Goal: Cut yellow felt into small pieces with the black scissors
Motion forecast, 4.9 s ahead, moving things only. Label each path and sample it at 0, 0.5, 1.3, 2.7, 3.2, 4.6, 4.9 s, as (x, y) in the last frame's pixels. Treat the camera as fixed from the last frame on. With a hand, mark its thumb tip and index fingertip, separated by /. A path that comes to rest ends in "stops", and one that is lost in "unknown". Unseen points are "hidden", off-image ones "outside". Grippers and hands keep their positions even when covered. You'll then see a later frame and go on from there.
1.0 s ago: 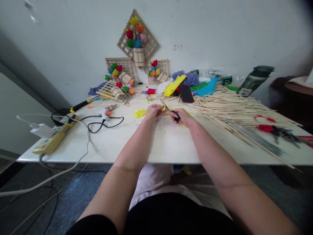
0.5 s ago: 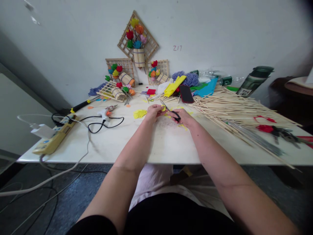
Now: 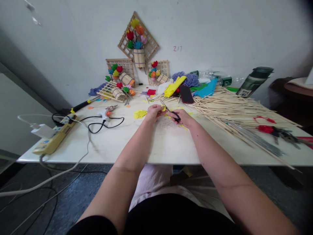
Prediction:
left hand: (165, 107)/(161, 107) (165, 107)/(162, 108) (161, 102)/(159, 104) (160, 111)/(161, 107) (160, 113)/(162, 108) (170, 113)/(166, 113) (170, 110)/(164, 111)
right hand: (167, 115)/(171, 117) (168, 115)/(171, 117) (168, 114)/(171, 115) (170, 114)/(172, 110) (169, 114)/(172, 111) (172, 113)/(173, 107) (171, 109)/(173, 106)

